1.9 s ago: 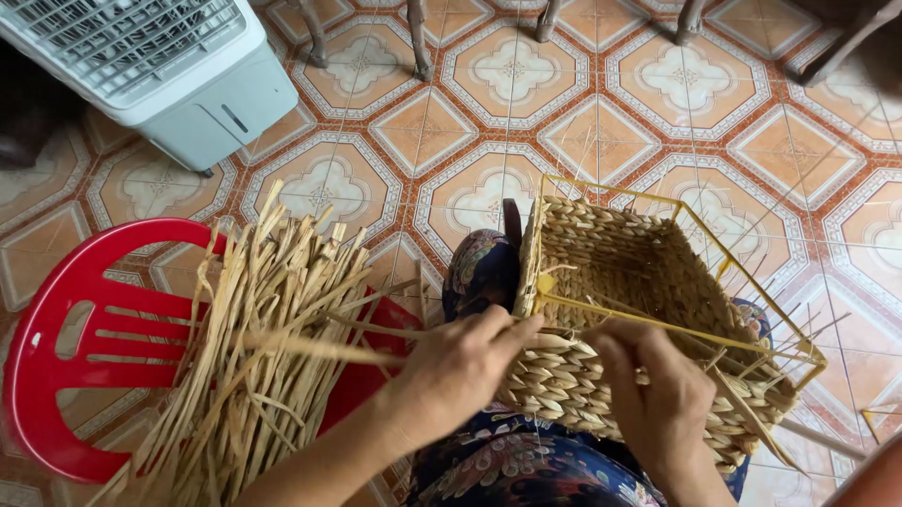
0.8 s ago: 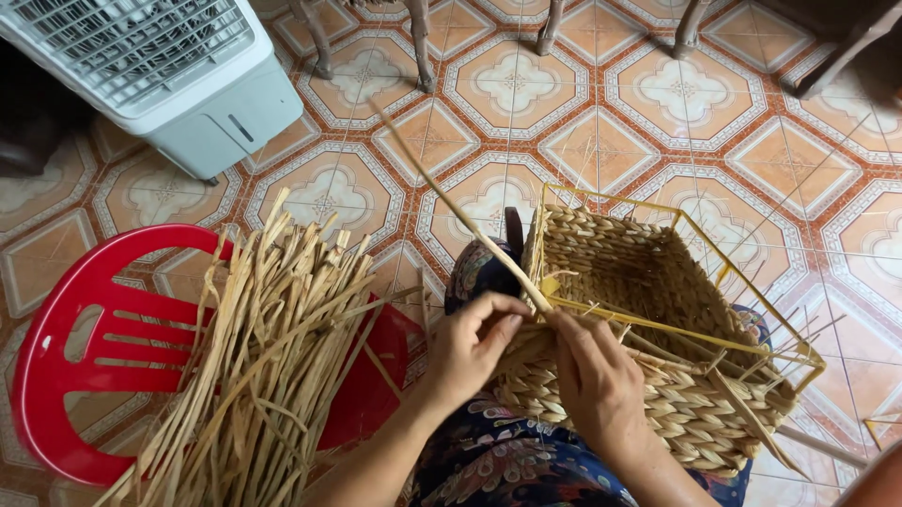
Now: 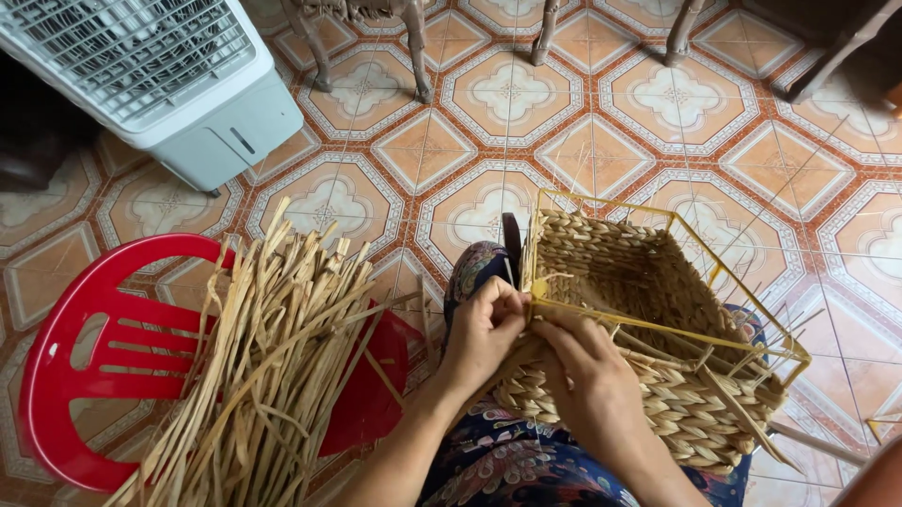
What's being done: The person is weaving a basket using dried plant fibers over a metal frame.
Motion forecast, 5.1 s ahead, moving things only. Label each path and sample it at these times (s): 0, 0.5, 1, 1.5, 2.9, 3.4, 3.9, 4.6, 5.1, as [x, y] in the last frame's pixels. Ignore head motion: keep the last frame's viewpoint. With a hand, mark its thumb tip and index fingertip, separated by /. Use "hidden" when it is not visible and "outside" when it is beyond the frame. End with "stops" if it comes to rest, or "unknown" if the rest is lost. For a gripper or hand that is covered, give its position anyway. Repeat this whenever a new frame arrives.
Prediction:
woven basket with yellow metal frame: [637, 335] [634, 329] [635, 335] [635, 331] [695, 318] [601, 316] [572, 319] [571, 315] [588, 307]
long brownish dried fiber strand: hidden hidden hidden hidden [484, 324] [606, 332] [606, 332] [832, 200] [641, 204]
left hand: [525, 311]/[518, 310] [508, 305]/[512, 310] [443, 287]/[453, 290] [365, 300]/[333, 271] [544, 292]/[567, 282] [469, 243]/[474, 239] [464, 276]/[439, 254] [707, 329]/[715, 321] [713, 298]/[733, 284]
right hand: [548, 355]/[539, 325] [685, 378]/[672, 365] [605, 391]/[601, 374] [541, 340]/[538, 322] [617, 317]/[628, 315] [787, 329]/[798, 322] [721, 343]/[722, 323] [740, 336]/[735, 332] [725, 330]/[722, 320]

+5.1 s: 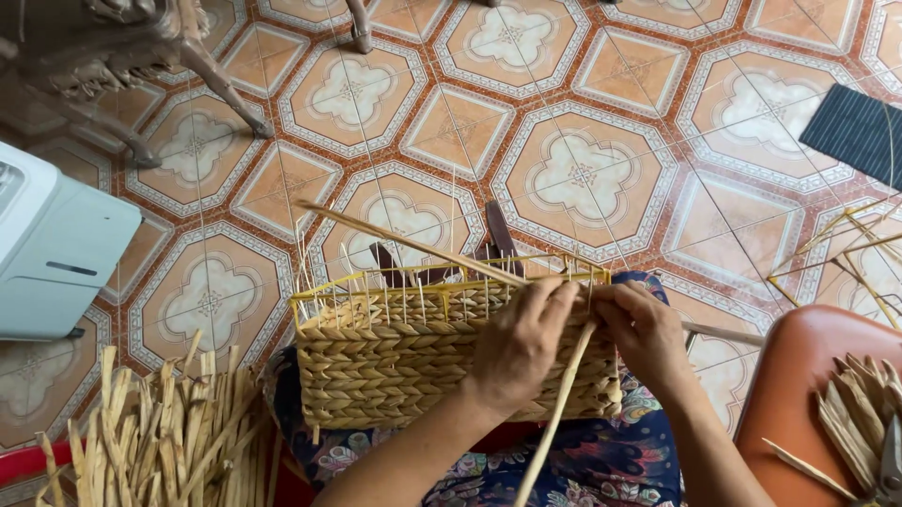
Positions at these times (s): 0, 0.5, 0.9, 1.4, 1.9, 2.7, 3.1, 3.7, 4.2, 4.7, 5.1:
woven basket with yellow metal frame: [454, 352] [453, 349] [457, 347] [456, 345] [461, 341] [475, 339] [463, 344] [447, 332] [446, 328] [451, 331] [454, 336]
long brownish dried fiber strand: [430, 251] [403, 351] [483, 311] [607, 166] [519, 305] [486, 301] [478, 301] [545, 277] [578, 248] [559, 267] [576, 284]
long pale dried fiber strand: [555, 411] [565, 331] [483, 339] [483, 339] [483, 339] [505, 356] [499, 351] [499, 351] [499, 351] hidden hidden
left hand: [559, 301]/[569, 281] [547, 345]/[554, 316] [488, 247]/[529, 270] [580, 296]/[572, 291] [500, 315]/[494, 310] [448, 398]/[450, 367] [425, 371]/[427, 356] [526, 288]/[517, 277] [577, 233]/[565, 228] [556, 246]/[539, 215] [547, 257]/[530, 229]
right hand: [604, 303]/[599, 292] [621, 291]/[610, 279] [580, 295]/[578, 284] [589, 284]/[584, 277] [577, 287]/[578, 280] [592, 292]/[584, 270] [653, 269]/[640, 259] [642, 310]/[630, 300] [621, 303]/[615, 285] [618, 283]/[617, 279] [646, 268]/[637, 268]

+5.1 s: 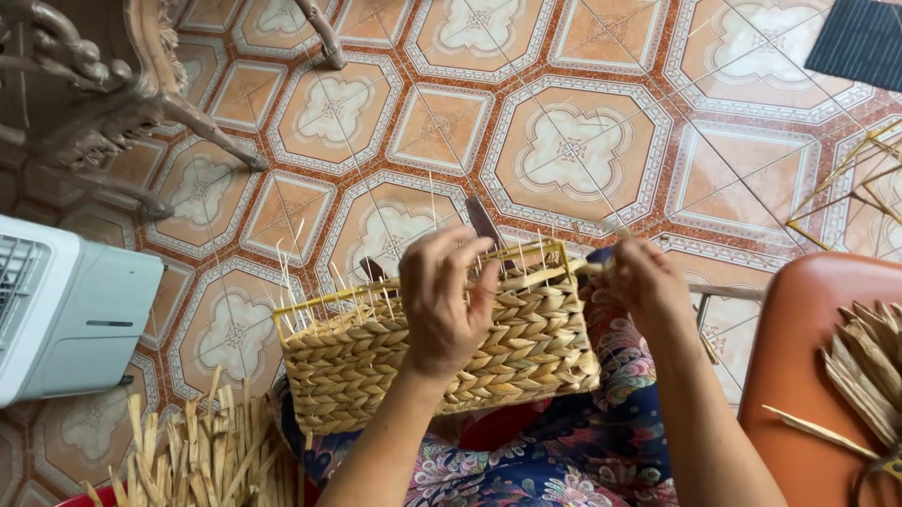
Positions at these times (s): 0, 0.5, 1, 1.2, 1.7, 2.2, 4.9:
woven basket with yellow metal frame: [434, 341] [427, 342] [488, 341] [475, 372] [469, 392] [471, 386] [447, 412]
long brownish dried fiber strand: [557, 273] [808, 210] [748, 178] [818, 207] [758, 231] [731, 236] hidden
left hand: [494, 254]/[472, 230] [475, 266]/[458, 273] [291, 341]/[315, 365] [282, 347]/[308, 368] [283, 383]/[315, 388] [237, 430]/[243, 415] outside
right hand: [624, 247]/[615, 249] [740, 244]/[717, 246] [677, 280]/[654, 284] [682, 340]/[655, 344] [666, 389]/[638, 389] [657, 397]/[632, 390] unknown

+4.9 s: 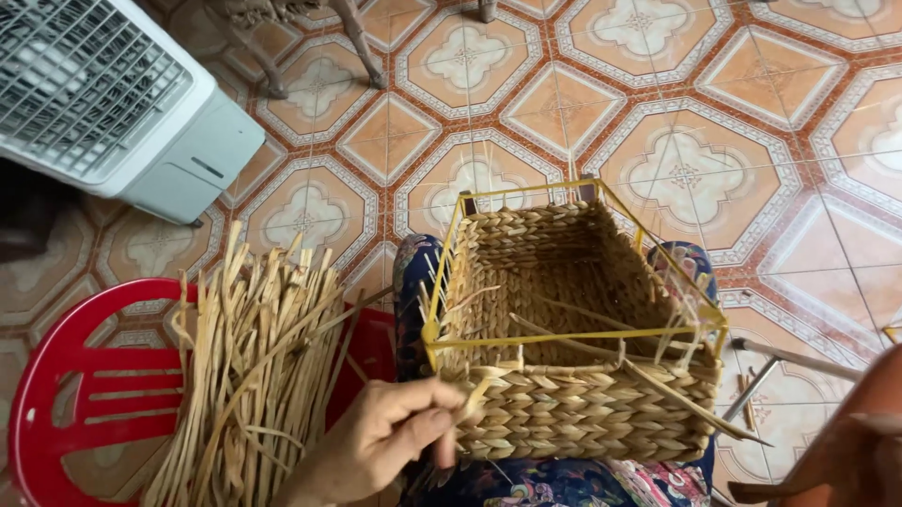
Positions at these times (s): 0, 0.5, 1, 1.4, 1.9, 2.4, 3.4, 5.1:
woven basket with yellow metal frame: [564, 331] [569, 331] [562, 326] [562, 326] [562, 326] [562, 326] [574, 326] [556, 306]
long brownish dried fiber strand: hidden hidden hidden [555, 206] [550, 212] [509, 291] [767, 184] [726, 335]
long pale dried fiber strand: [472, 394] [476, 425] [460, 426] [466, 411] [247, 441] [266, 349] [785, 297] [127, 353]
left hand: [446, 417]/[460, 426] [450, 455]/[469, 450] [421, 398]/[435, 395] [459, 393]/[452, 397] [224, 451]/[239, 452] [216, 361]/[224, 354] [492, 349]/[477, 312] [124, 355]/[107, 335]

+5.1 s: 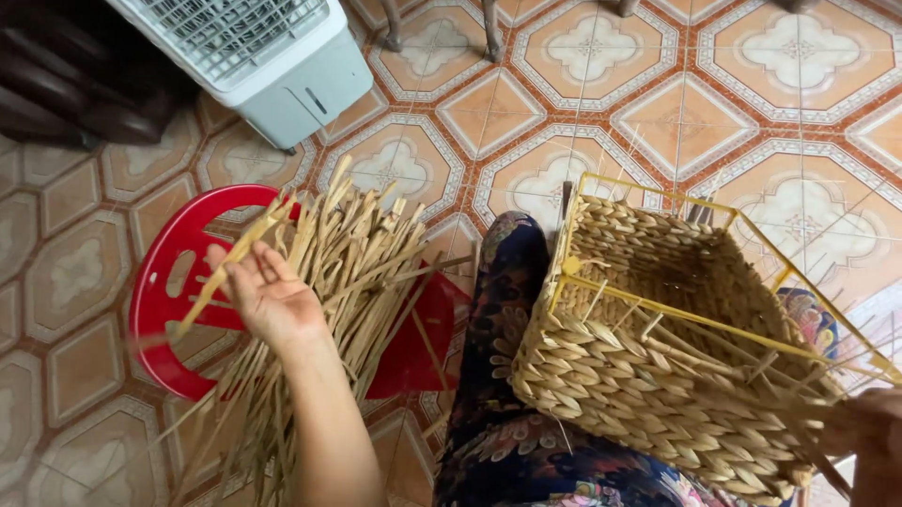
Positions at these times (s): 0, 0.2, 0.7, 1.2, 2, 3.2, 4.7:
woven basket with yellow metal frame: [662, 338] [662, 338] [662, 338] [656, 345] [649, 344] [681, 347] [676, 349]
long brownish dried fiber strand: [789, 408] [812, 429] outside outside outside outside [830, 459]
left hand: [224, 269]/[208, 246] [281, 256]/[291, 244] [627, 383]/[639, 371] [738, 435]/[747, 427] [693, 363]/[675, 365] [756, 480]/[762, 470] [742, 412]/[773, 412]
right hand: [882, 419]/[865, 417] outside/[885, 471] [884, 481]/[892, 471] [856, 480]/[853, 458] [789, 451]/[781, 421] [736, 462]/[752, 436] [775, 475]/[769, 448]

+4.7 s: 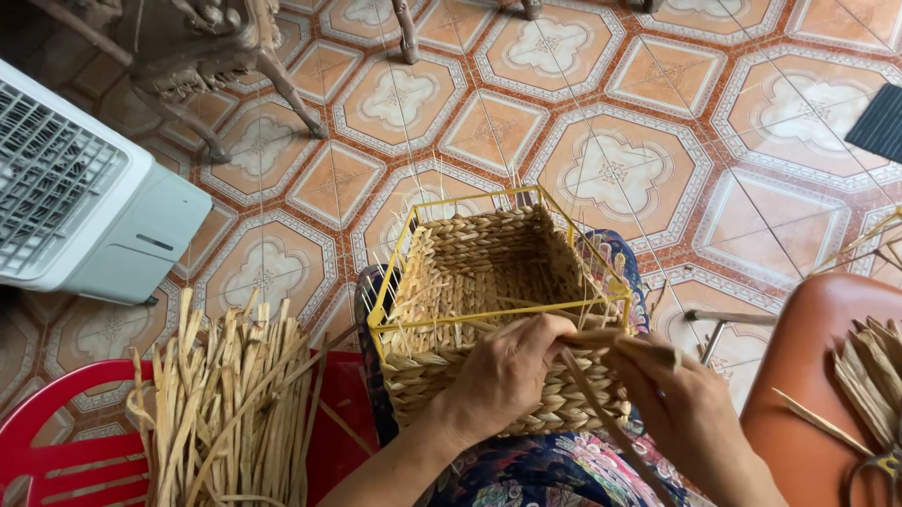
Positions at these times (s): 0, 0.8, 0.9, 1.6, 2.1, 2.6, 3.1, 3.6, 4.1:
long brownish dried fiber strand: [627, 345] [624, 342] [625, 333] [688, 286] [691, 319] [660, 329] [639, 354] [639, 356] [650, 385]
left hand: [555, 340]/[566, 330] [568, 337]/[592, 325] [567, 333]/[590, 318] [575, 328]/[570, 321] [592, 334]/[605, 326] [575, 345]/[570, 317] [613, 358]/[603, 339] [605, 336]/[590, 329] [608, 329]/[599, 325]
right hand: [608, 377]/[596, 358] [637, 356]/[641, 336] [645, 357]/[644, 336] [599, 341]/[593, 323] [650, 336]/[658, 312] [659, 372]/[678, 334] [635, 328]/[628, 305] [648, 334]/[637, 309] [626, 306]/[615, 270]

